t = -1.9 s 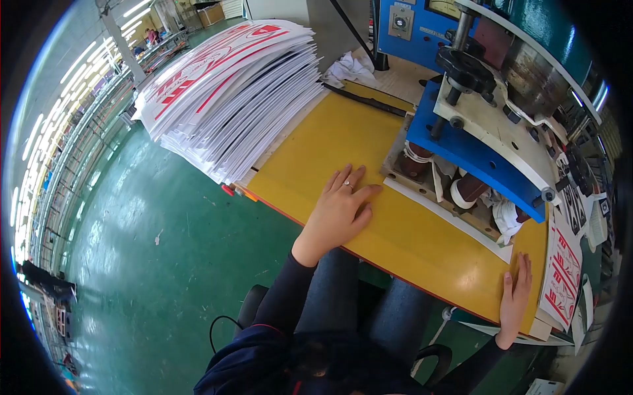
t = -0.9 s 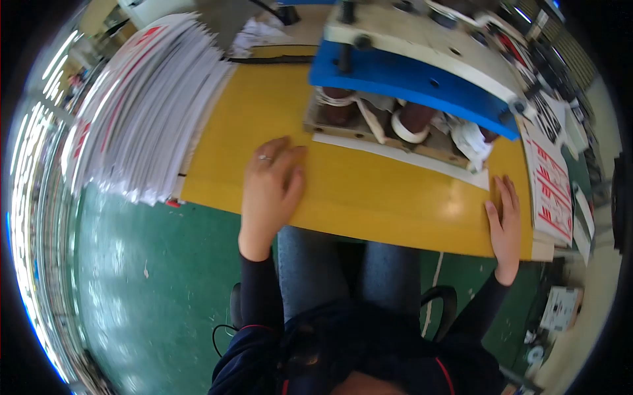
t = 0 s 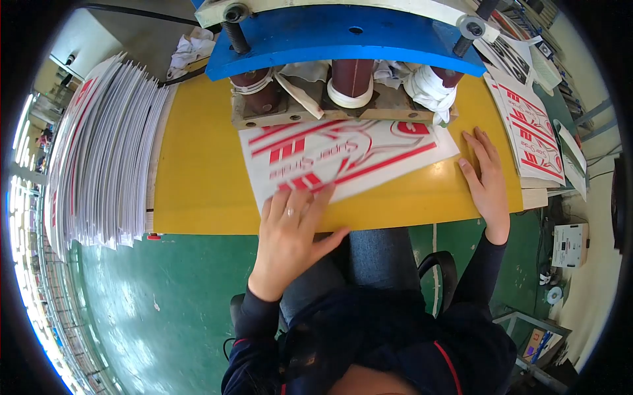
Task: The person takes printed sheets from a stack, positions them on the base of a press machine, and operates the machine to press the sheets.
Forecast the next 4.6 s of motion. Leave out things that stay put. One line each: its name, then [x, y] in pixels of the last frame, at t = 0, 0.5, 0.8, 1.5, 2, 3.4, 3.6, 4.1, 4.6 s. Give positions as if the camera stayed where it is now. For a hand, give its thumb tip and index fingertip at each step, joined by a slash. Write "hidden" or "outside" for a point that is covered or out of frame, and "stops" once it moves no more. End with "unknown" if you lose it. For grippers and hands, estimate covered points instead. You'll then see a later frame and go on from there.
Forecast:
white sheet with red Super Stroke print: [341, 153] [221, 300] hidden [65, 137] [56, 139] stops
white sheet with red Super Stroke print: [537, 153] [537, 153] [537, 153] [537, 153] [542, 168] [349, 170] [350, 168] [350, 169] [341, 162]
left hand: [335, 224]/[328, 187] [27, 207]/[23, 191] unknown
right hand: [464, 160]/[467, 134] [465, 160]/[467, 137] [467, 158]/[468, 136] [475, 156]/[476, 132] [515, 159]/[516, 150] [460, 154]/[455, 128] stops

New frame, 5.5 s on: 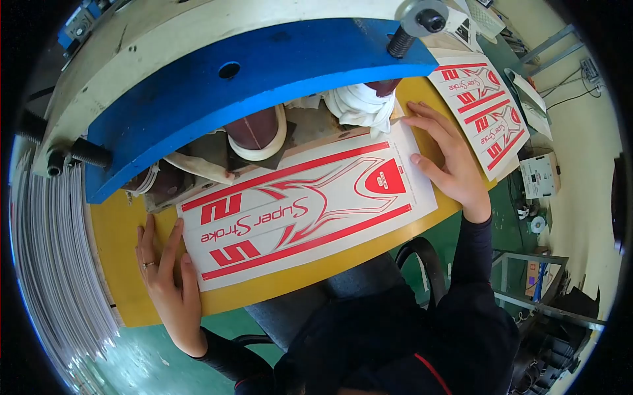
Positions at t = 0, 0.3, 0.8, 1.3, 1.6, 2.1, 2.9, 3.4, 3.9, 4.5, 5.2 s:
white sheet with red Super Stroke print: [305, 207] [308, 204] [310, 203] [303, 207] [300, 208] [301, 207] [307, 207] [297, 210] [286, 217] [279, 220] [309, 213]

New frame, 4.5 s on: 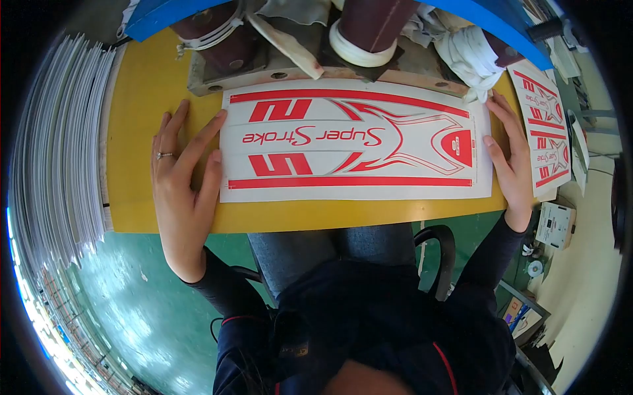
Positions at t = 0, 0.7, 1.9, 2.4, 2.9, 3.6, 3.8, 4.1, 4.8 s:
white sheet with red Super Stroke print: [360, 139] [392, 144] [349, 168] [339, 169] [339, 169] [387, 153] [387, 135] [378, 89] [353, 85]
left hand: [207, 154]/[217, 118] [207, 153]/[215, 117] [202, 163]/[199, 133] [187, 164]/[185, 143] [184, 172]/[185, 152] [220, 230]/[222, 202] [214, 201]/[220, 171] [219, 140]/[223, 106] [227, 141]/[225, 101]
right hand: [487, 137]/[488, 102] [487, 139]/[490, 103] [494, 138]/[501, 104] [497, 136]/[501, 105] [499, 139]/[502, 109] [491, 207]/[494, 185] [493, 189]/[494, 166] [490, 135]/[489, 107] [493, 130]/[489, 101]

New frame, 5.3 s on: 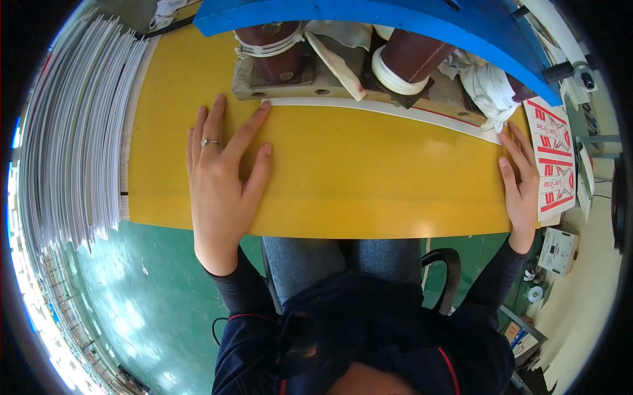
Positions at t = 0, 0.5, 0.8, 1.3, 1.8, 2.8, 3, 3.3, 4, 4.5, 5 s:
white sheet with red Super Stroke print: [386, 109] [396, 111] [414, 111] [413, 112] [406, 111] [391, 109] [404, 112] [406, 112] [399, 111] [393, 109] [409, 114]

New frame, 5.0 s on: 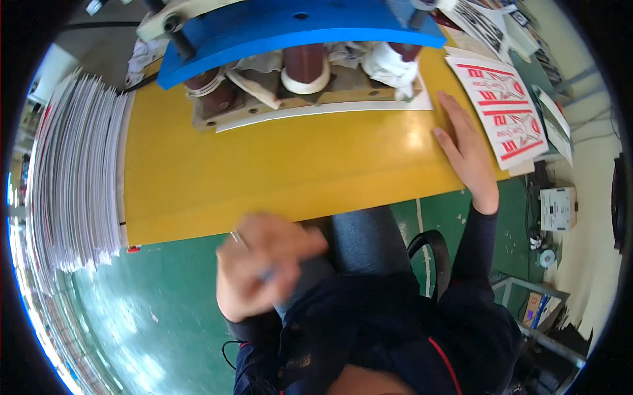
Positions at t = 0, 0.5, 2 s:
left hand: [286, 261]/[296, 247] outside outside
right hand: [438, 129]/[443, 95] [471, 127]/[479, 98] [442, 130]/[435, 106]

